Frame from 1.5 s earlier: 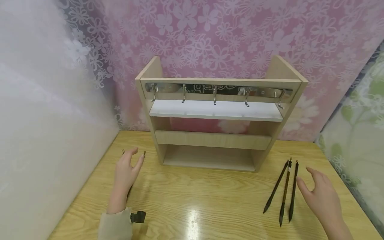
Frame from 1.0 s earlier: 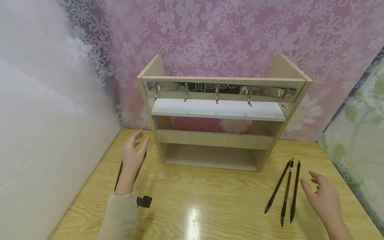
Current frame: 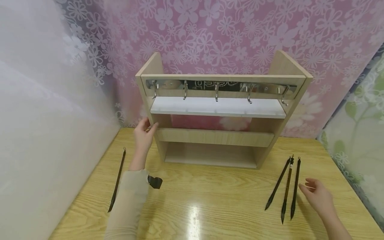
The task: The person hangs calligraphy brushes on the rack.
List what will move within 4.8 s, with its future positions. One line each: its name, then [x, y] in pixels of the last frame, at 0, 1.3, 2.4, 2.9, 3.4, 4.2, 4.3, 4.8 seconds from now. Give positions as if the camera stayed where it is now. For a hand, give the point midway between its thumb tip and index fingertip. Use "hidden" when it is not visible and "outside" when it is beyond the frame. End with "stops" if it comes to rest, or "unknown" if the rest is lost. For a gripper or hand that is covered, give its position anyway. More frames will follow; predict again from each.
thick black calligraphy brush: [296, 188] [295, 188] [297, 190] [300, 189] [303, 189] [303, 169] [301, 167] [292, 164]
right hand: [306, 181] [298, 183] [301, 186] unknown

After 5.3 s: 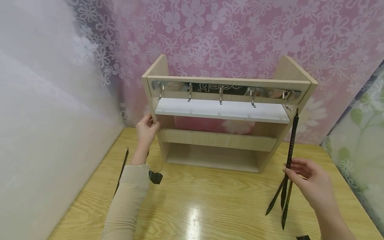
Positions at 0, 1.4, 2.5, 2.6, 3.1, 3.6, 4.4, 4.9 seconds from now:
thick black calligraphy brush: [289, 161] [283, 158] [274, 150] [273, 148] [272, 143] [271, 141] stops
right hand: [289, 165] [283, 162] [275, 154] [274, 153] [269, 149] [269, 148] [270, 149] [273, 153]

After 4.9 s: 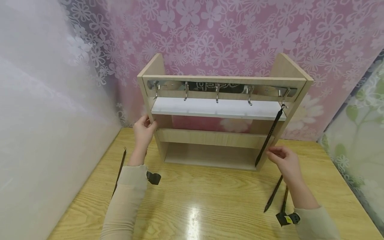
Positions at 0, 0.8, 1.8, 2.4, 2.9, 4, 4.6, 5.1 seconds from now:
right hand: [271, 151] [280, 162] [298, 179] [298, 181] [294, 183] [289, 182] stops

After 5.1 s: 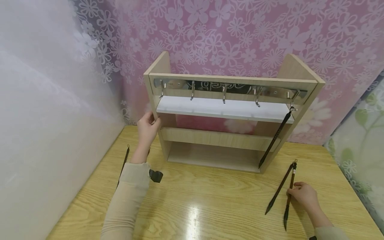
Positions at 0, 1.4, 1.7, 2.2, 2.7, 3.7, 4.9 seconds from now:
brown calligraphy brush with white label: [290, 195] [293, 187] [292, 185] [291, 181] [286, 176] [280, 170] [256, 155]
right hand: [295, 186] [298, 181] [296, 181] [294, 179] [288, 176] [278, 175] [257, 159]

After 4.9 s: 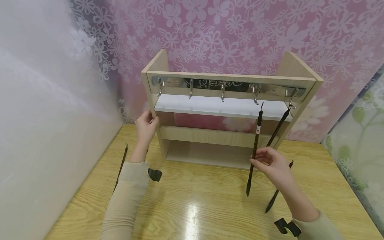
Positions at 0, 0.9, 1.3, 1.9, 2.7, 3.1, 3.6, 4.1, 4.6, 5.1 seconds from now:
brown calligraphy brush with white label: [254, 153] [250, 152] [250, 152] [250, 152] [247, 158] [246, 155] [245, 145] [244, 142] stops
right hand: [256, 157] [252, 156] [252, 156] [252, 156] [249, 160] [248, 159] [246, 151] [244, 148] stops

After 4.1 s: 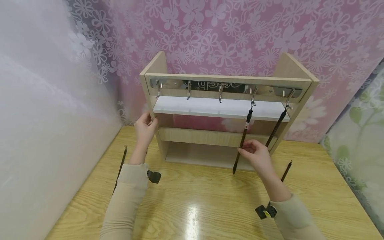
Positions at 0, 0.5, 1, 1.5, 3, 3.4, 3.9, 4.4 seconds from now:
right hand: [243, 147] [244, 146] [244, 145] [245, 147] [258, 159] [263, 162] [271, 166] [280, 170]

